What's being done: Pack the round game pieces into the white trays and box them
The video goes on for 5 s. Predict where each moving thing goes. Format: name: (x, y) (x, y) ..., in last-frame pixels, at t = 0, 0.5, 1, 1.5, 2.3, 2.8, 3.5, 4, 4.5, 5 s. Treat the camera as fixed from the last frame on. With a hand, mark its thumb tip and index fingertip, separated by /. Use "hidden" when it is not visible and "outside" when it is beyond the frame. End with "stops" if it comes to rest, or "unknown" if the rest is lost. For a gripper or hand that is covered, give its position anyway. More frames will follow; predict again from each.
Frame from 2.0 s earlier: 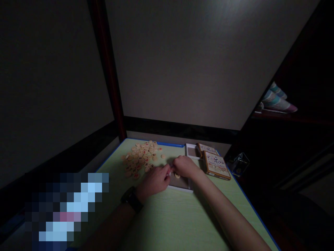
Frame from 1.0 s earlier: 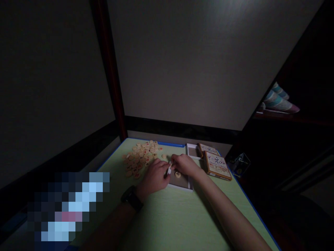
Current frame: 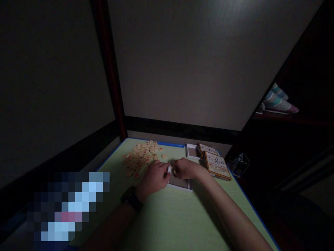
round wooden game piece: (175, 172) (170, 164) (171, 166) hidden hidden hidden hidden hidden (170, 164) (170, 164)
left hand: (168, 173)/(170, 171) (168, 162)/(168, 168) (167, 173)/(168, 173) (167, 174)/(168, 174) (168, 176)/(166, 176) (168, 177)/(167, 177) (167, 176)/(168, 177) (167, 172)/(166, 174) (139, 153)/(140, 154) (142, 160)/(145, 162)
right hand: (176, 172)/(176, 172) (169, 166)/(170, 162) (175, 167)/(174, 167) (174, 167)/(173, 166) (175, 167)/(173, 167) (175, 167)/(173, 167) (173, 167)/(171, 167) (172, 167)/(171, 167) (178, 165)/(173, 159) (182, 163)/(175, 159)

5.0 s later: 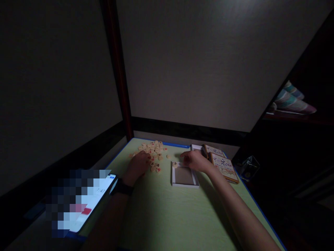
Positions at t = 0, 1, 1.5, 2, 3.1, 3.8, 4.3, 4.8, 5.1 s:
left hand: (147, 160)/(150, 161) (149, 154)/(150, 153) (153, 149)/(153, 149) (155, 153)/(152, 149) (151, 170)/(154, 170) (149, 169)/(154, 168) (150, 172)/(153, 170) (145, 168)/(147, 166) (139, 164)/(141, 165)
right hand: (187, 164)/(180, 159) (185, 163)/(180, 159) (182, 159)/(178, 158) (155, 155)/(151, 152) (164, 161)/(164, 164) (162, 159)/(160, 160) (163, 159)/(160, 162) stops

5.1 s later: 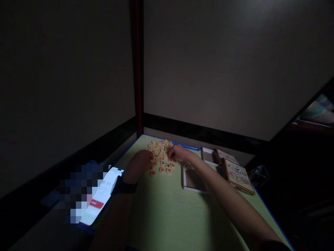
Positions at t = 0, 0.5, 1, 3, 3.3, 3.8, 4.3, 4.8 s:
left hand: (149, 162)/(152, 163) (148, 170)/(147, 167) (145, 170)/(148, 170) (147, 171)/(150, 169) (148, 171)/(150, 169) (150, 172)/(150, 169) (150, 168)/(151, 167) (154, 156)/(153, 158)
right hand: (175, 159)/(169, 160) (180, 158)/(177, 158) (181, 159)/(174, 160) (158, 144)/(158, 142) (162, 147)/(158, 145) (158, 145)/(158, 143) (166, 147)/(161, 145) (165, 145)/(161, 143)

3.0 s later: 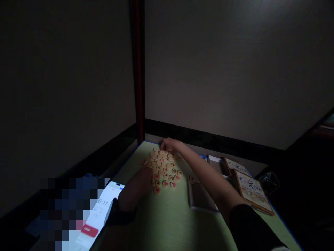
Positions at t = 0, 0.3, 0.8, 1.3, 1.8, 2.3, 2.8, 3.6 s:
round wooden game piece: hidden hidden (163, 150) (165, 153) (166, 152) (182, 168) (202, 181) (197, 183)
round wooden game piece: hidden hidden hidden hidden hidden (178, 170) (183, 174) (190, 183)
left hand: (149, 185)/(151, 183) (150, 185)/(151, 183) (151, 186)/(152, 183) (152, 181)/(153, 180) (156, 168)/(155, 171) (180, 164)/(182, 167) (186, 180)/(184, 169) (194, 186)/(190, 181)
right hand: (160, 151)/(160, 149) (165, 155)/(160, 152) (160, 153)/(160, 150) (168, 155)/(164, 153) (168, 153)/(163, 151) (182, 173)/(179, 167) (206, 185)/(201, 181) (198, 186)/(198, 186)

